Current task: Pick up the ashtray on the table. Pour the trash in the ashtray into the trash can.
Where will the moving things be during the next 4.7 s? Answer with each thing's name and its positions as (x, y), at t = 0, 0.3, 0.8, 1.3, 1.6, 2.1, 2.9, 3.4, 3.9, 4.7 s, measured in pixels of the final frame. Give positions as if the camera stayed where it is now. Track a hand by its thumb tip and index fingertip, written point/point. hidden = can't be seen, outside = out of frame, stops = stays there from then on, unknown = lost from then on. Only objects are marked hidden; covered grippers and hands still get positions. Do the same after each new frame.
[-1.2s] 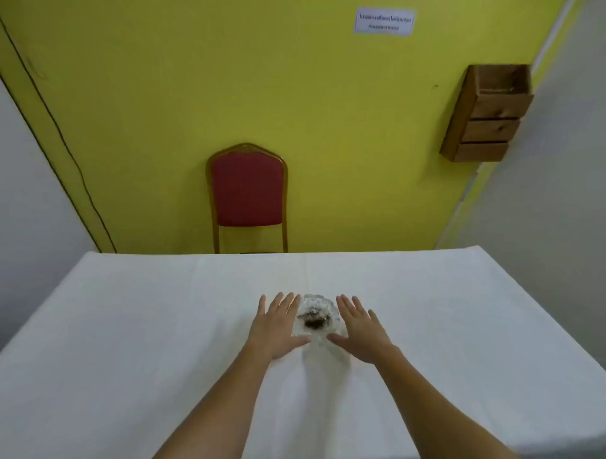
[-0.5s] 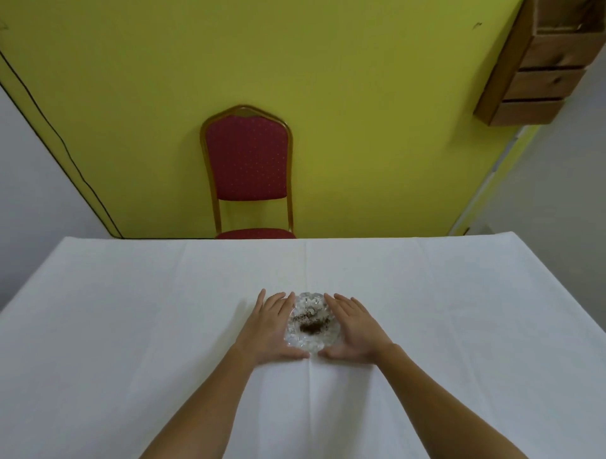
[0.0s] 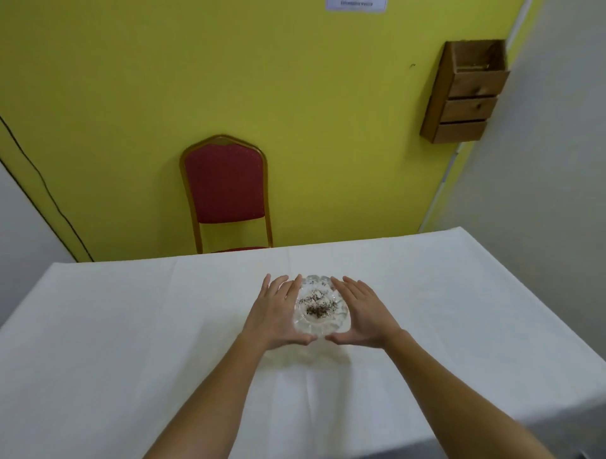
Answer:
clear cut-glass ashtray: (320, 307) (383, 325) (597, 388) outside outside outside outside outside outside outside
left hand: (319, 336)/(300, 272) (377, 362)/(362, 281) (565, 426)/(556, 330) outside outside outside outside outside outside outside
right hand: (323, 335)/(333, 277) (385, 361)/(403, 293) (583, 429)/outside outside outside outside outside outside outside outside

